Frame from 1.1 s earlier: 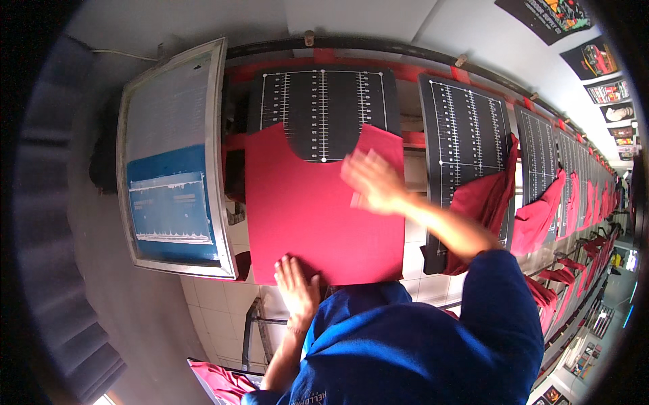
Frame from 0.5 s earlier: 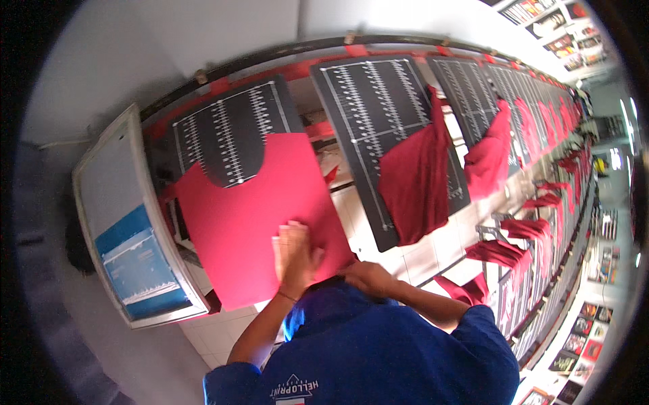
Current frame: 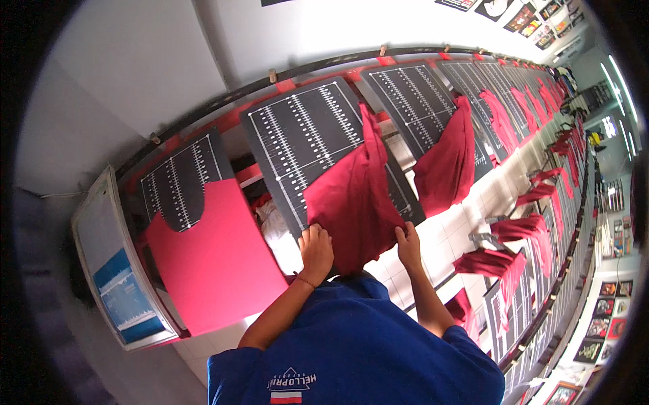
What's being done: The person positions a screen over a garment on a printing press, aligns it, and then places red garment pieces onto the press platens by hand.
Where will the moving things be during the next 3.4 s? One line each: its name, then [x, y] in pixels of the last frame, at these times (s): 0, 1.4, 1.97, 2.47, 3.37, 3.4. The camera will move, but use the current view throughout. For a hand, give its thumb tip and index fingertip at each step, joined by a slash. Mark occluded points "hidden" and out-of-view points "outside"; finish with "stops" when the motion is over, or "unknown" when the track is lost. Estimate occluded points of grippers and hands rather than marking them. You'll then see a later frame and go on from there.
red garment piece: [353, 206] [408, 204] [427, 211] [362, 90] [347, 189] [348, 190]
left hand: [332, 238]/[323, 233] [372, 216]/[383, 216] [334, 243]/[329, 224] [125, 90]/[110, 89] [302, 287]/[305, 287] [302, 292]/[305, 291]
right hand: [401, 227]/[402, 227] [421, 187]/[393, 184] [493, 181]/[475, 168] [502, 43]/[491, 36] [430, 212]/[423, 210] [430, 212]/[423, 211]

